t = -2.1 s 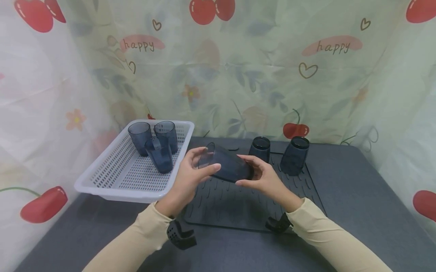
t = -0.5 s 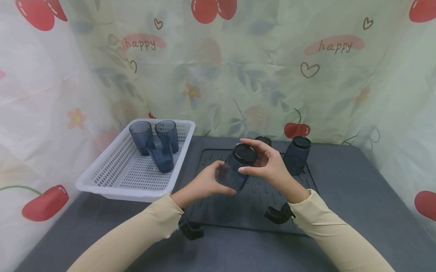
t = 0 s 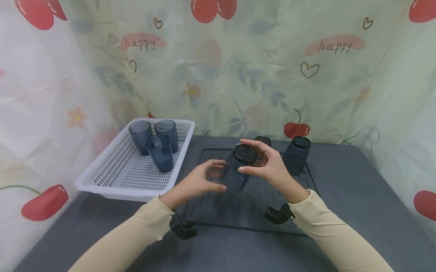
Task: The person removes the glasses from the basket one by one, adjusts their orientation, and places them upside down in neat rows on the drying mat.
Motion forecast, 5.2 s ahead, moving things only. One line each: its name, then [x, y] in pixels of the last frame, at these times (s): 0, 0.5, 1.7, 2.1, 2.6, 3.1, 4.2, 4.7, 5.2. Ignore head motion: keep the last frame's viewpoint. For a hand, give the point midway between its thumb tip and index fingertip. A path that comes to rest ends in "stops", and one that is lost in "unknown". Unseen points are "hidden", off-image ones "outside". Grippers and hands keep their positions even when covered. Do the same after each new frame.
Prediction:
dark blue translucent glass: [236, 168] [240, 165] [232, 155] stops
left hand: [226, 172] [217, 177] [218, 190] [218, 190] [218, 190] [219, 189] [220, 187] [213, 169] [200, 144]
right hand: [240, 153] [243, 150] [231, 141] [229, 142] stops

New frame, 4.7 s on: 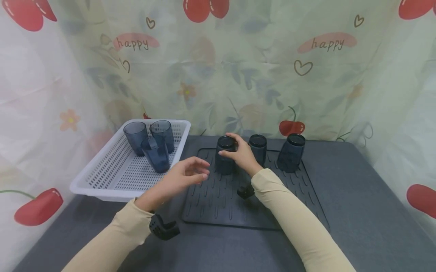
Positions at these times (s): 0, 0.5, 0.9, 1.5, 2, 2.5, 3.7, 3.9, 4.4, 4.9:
left hand: [209, 169] [195, 144] [181, 126] [162, 120] [150, 123] [149, 129] [156, 141] [157, 142] unknown

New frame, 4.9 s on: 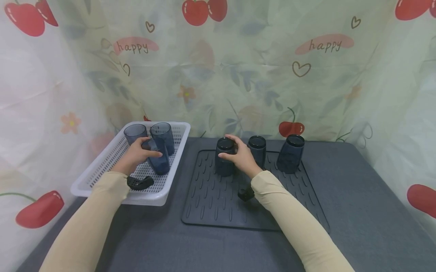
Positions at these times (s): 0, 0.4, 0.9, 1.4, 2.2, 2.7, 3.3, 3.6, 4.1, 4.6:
dark blue translucent glass: [156, 156] [156, 157] [156, 157] [154, 157] [148, 152] [145, 147] [150, 143] [157, 145] [171, 150] [182, 157]
left hand: [157, 145] [156, 146] [156, 146] [154, 145] [148, 141] [143, 135] [149, 133] [156, 135] [167, 140] [178, 148]
right hand: [223, 144] [223, 144] [223, 143] [224, 140] [226, 139] [230, 139] [234, 144] [237, 148] [241, 154] [241, 159]

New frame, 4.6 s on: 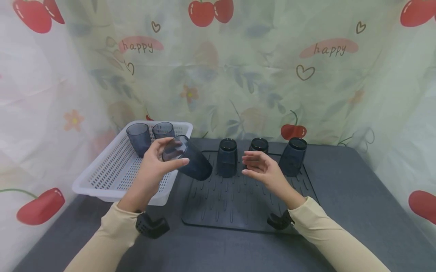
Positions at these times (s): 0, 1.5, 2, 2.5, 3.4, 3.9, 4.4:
dark blue translucent glass: [187, 158] [212, 167] [216, 164] [220, 165] [225, 166] [225, 166] [231, 167]
left hand: [181, 148] [201, 157] [202, 156] [205, 157] [210, 159] [211, 159] [215, 161]
right hand: [243, 161] [244, 169] [243, 170] [242, 170] [240, 170] [239, 170] [246, 167]

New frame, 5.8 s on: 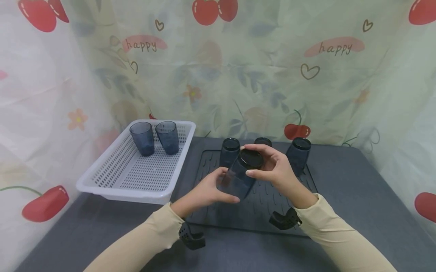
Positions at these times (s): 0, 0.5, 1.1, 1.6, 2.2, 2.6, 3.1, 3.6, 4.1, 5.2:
dark blue translucent glass: [241, 175] [244, 174] [249, 175] [255, 175] [264, 176] [271, 178] [282, 182] [295, 185] [303, 188] [305, 190]
left hand: [236, 183] [233, 180] [227, 180] [223, 182] [221, 185] stops
right hand: [245, 158] [248, 158] [252, 159] [256, 159] [264, 161] [272, 162] [283, 165] [293, 166] [301, 168] [302, 171]

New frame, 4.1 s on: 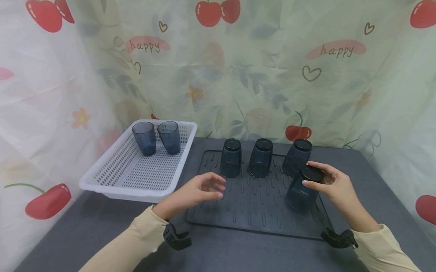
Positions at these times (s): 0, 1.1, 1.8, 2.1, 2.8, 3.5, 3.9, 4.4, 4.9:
left hand: [224, 186] [223, 186] [222, 184] [219, 177] [180, 119] [153, 113] [144, 115] [137, 120] [139, 124]

